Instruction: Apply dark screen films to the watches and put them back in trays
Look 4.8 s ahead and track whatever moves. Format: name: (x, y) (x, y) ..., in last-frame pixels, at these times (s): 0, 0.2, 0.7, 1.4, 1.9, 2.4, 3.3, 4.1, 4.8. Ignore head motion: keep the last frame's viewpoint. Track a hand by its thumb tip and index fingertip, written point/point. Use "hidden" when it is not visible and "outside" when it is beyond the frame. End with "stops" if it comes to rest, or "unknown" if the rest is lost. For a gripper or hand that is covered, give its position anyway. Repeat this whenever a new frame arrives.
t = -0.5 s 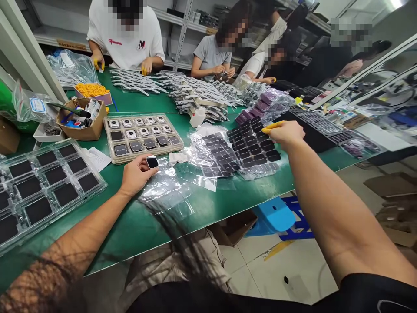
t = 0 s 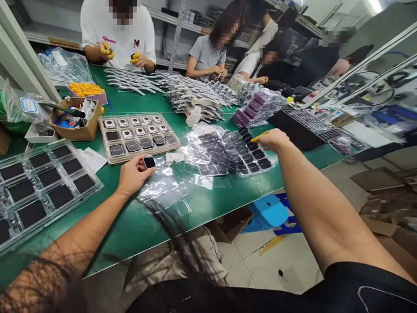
sheet of dark screen films: (249, 153) (228, 153) stops
partly used sheet of dark screen films: hidden (251, 140) (156, 192) (157, 203) (154, 203) (156, 199) stops
square smartwatch body: (149, 162) (149, 161) (127, 148) (162, 173) (163, 174) (163, 174) (164, 175) (165, 175) (163, 172)
left hand: (154, 169)/(150, 158) (155, 169)/(150, 158) (139, 147)/(122, 141) (163, 183)/(164, 170) (164, 185)/(166, 171) (166, 184)/(166, 171) (171, 186)/(167, 170) (170, 186)/(166, 170) (170, 183)/(164, 169)
right hand: (248, 122)/(252, 126) (257, 120)/(257, 126) (159, 178)/(162, 181) (176, 211)/(170, 196) (170, 206)/(166, 200) (183, 198)/(190, 207) (157, 167)/(163, 170) (157, 169)/(163, 168) (160, 159)/(164, 156)

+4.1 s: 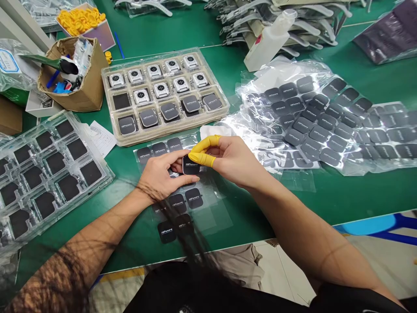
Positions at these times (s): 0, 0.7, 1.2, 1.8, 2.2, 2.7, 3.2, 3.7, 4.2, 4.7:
square smartwatch body: (191, 165) (189, 161) (186, 161) (120, 106) stops
square smartwatch body: (141, 96) (141, 96) (141, 96) (143, 99) (144, 101) (180, 158) (172, 146) (173, 156) (180, 150) (181, 153)
small white wiping cloth: (214, 131) (214, 131) (214, 131) (214, 131) (214, 131) (214, 131) (214, 131) (175, 150) (207, 132) (207, 132)
dark screen film with logo: (191, 165) (189, 161) (186, 161) (120, 106) stops
dark screen film with logo: (184, 225) (184, 225) (184, 225) (184, 225) (184, 225) (184, 225) (184, 225) (184, 225) (184, 225) (182, 209)
left hand: (199, 179)/(193, 154) (199, 177)/(191, 153) (200, 177)/(191, 155) (202, 182)/(191, 146) (200, 180)/(193, 147) (195, 174)/(184, 149) (191, 161)/(170, 139) (196, 170)/(180, 147) (192, 167)/(180, 144) (188, 168)/(183, 144)
right hand: (178, 163)/(189, 156) (184, 146)/(193, 135) (176, 155)/(181, 144) (118, 96)/(126, 98) (134, 98)/(144, 95) (165, 154)/(180, 156) (189, 160)/(202, 151) (178, 152)/(181, 153) (188, 158)/(194, 143) (186, 203)/(182, 199)

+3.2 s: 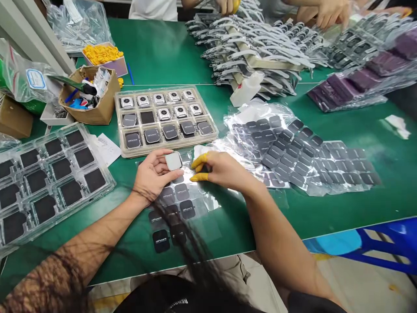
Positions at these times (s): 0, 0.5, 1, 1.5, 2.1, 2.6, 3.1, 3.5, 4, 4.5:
square smartwatch body: (173, 161) (173, 169) (179, 164) (181, 166) (181, 166) (180, 168) (180, 168) (182, 172) stops
small white wiping cloth: (201, 153) (175, 164) (203, 151) stops
dark screen film with logo: (178, 234) (178, 234) (178, 234) (177, 220) (176, 225) (176, 229) (178, 200) (181, 173) stops
left hand: (188, 174)/(171, 154) (193, 183)/(179, 162) (189, 180)/(179, 159) (185, 181)/(182, 160) (186, 181)/(182, 160) (186, 182)/(183, 162) (187, 184)/(183, 164) stops
right hand: (187, 174)/(198, 167) (178, 166)/(180, 167) (185, 172)/(191, 160) (181, 215)/(178, 209) (181, 220)/(175, 212) (182, 216)/(174, 218) (214, 204)/(218, 207) (174, 170)/(188, 166) (174, 170)/(186, 167) (171, 163)/(182, 171)

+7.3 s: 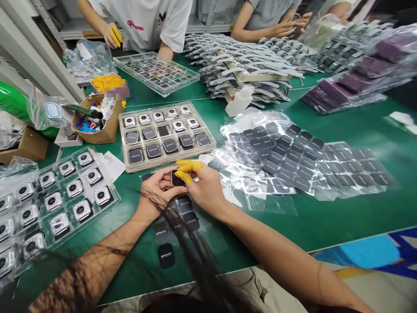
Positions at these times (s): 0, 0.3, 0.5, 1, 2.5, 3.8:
small white wiping cloth: (205, 159) (205, 159) (199, 162) (177, 180) (195, 165) (195, 165)
dark screen film with logo: (166, 256) (166, 256) (166, 256) (166, 256) (182, 181) (183, 183)
left hand: (191, 188)/(177, 170) (190, 186)/(173, 170) (188, 187)/(173, 170) (194, 190)/(179, 173) (189, 193)/(184, 173) (194, 197)/(184, 174)
right hand: (173, 171)/(179, 176) (214, 166)/(222, 166) (204, 164)/(204, 162) (175, 172)/(181, 175) (175, 181)/(185, 176) (171, 179)/(181, 171)

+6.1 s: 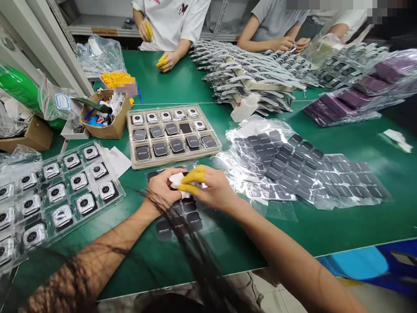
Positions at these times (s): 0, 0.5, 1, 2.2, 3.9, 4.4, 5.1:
square smartwatch body: (179, 183) (186, 179) (189, 185) (189, 185) (189, 186) (186, 180) (186, 178)
small white wiping cloth: (178, 180) (203, 166) (207, 168) (207, 168) (207, 168) (206, 168) (217, 164)
clear plastic watch tray: (172, 133) (172, 133) hidden (226, 49) hidden (174, 133) (174, 133)
left hand: (196, 194)/(185, 173) (196, 193)/(187, 174) (192, 197)/(193, 180) (193, 198)/(192, 180) (191, 199)/(193, 180) (194, 193)/(188, 175) (192, 190)/(186, 172)
right hand: (183, 178)/(185, 180) (203, 162)/(201, 163) unknown

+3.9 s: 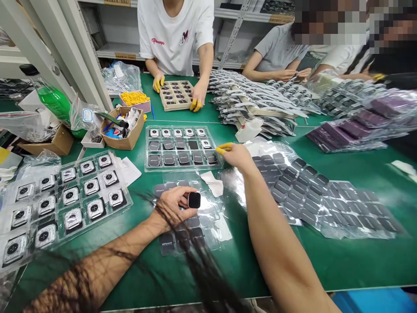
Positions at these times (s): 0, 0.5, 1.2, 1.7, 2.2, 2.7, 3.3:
square smartwatch body: (194, 200) (192, 194) (191, 192) (190, 194) (189, 192) (192, 194) (193, 197)
small white wiping cloth: (212, 183) (212, 184) (222, 182) stops
dark screen film with logo: (197, 237) (197, 237) (197, 237) (194, 228) (194, 211) (194, 193) (194, 197)
left hand: (195, 213)/(198, 195) (198, 208)/(194, 189) (196, 204)/(192, 186) (197, 208)/(192, 188) (201, 215)/(191, 188) (199, 208)/(192, 188) (194, 209)/(196, 190)

